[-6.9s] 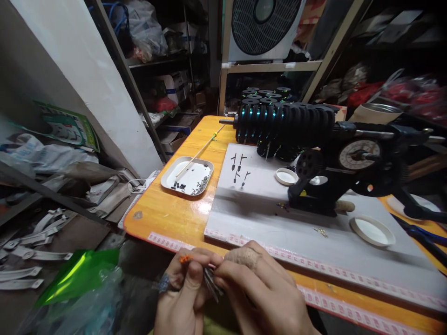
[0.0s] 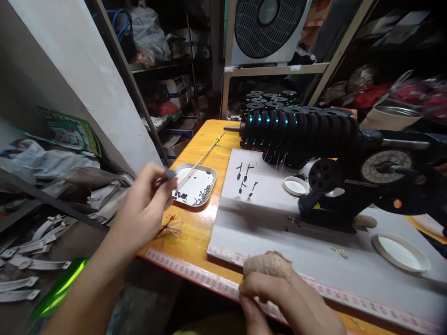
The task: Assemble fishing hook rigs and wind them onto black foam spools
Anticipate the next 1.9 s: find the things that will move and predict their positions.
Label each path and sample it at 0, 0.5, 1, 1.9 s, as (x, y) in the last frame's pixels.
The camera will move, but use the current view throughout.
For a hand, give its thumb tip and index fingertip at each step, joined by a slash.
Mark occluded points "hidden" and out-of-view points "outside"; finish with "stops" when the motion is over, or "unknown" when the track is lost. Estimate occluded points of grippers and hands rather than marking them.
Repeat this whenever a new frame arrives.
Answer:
bundle of blue-gray stopper beads: (168, 176) (198, 183) (193, 179) (192, 271)
left hand: (177, 181)/(175, 188) (207, 193)/(200, 193) (207, 207)/(201, 208) (242, 299)/(209, 296)

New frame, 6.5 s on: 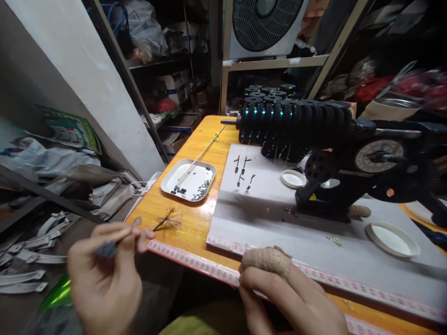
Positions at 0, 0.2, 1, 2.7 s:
bundle of orange stopper beads on wire loops: (167, 219) (167, 219) (227, 291) (143, 258)
bundle of blue-gray stopper beads: (106, 250) (124, 260) (197, 299) (164, 299)

